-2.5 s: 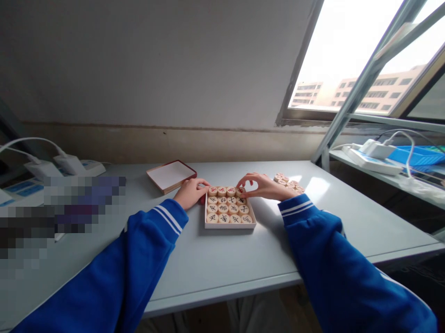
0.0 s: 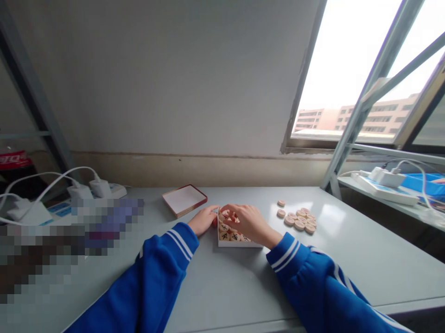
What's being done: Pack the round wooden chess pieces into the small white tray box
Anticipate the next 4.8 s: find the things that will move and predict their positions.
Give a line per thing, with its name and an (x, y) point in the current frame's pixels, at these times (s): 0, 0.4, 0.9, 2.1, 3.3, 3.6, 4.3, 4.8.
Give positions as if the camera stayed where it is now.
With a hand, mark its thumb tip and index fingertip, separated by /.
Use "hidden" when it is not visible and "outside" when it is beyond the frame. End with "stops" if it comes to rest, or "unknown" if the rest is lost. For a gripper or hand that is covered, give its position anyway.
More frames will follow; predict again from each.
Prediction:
round wooden chess piece: (281, 214) (281, 214) (275, 213) (233, 218) stops
round wooden chess piece: (281, 203) (281, 203) hidden (279, 205) (241, 218) stops
left hand: (220, 212)/(224, 209) (225, 211)/(223, 208) (225, 213)/(224, 211) (225, 218)/(223, 214) (226, 225)/(212, 236) stops
right hand: (224, 219)/(223, 214) (244, 205)/(239, 200) (272, 212)/(273, 212) (280, 205)/(276, 202) (265, 212)/(265, 209) unknown

